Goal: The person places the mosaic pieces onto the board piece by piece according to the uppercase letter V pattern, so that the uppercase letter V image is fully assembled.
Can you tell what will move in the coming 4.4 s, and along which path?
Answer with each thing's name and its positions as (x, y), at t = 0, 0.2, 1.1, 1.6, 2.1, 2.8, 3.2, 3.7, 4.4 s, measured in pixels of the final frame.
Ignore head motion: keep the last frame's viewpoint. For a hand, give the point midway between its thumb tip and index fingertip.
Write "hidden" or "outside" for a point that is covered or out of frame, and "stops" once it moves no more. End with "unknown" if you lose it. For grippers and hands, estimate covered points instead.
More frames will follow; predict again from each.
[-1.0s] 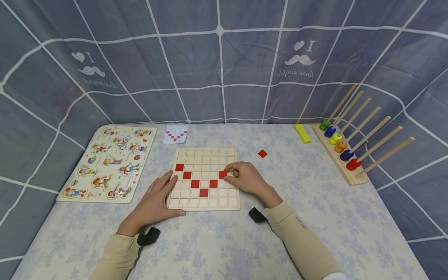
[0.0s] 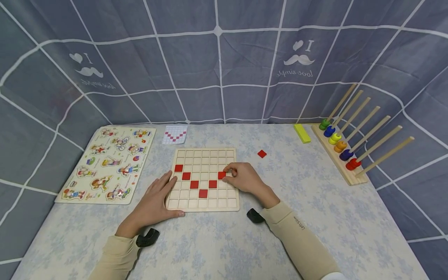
red square mosaic tile: (262, 154) (262, 154) (262, 154) (262, 154) (262, 154) (262, 154) (262, 153) (262, 154) (248, 156)
right hand: (221, 176) (221, 176) (221, 176) (236, 162) (261, 155) (262, 156) (262, 155) (263, 156) (249, 158)

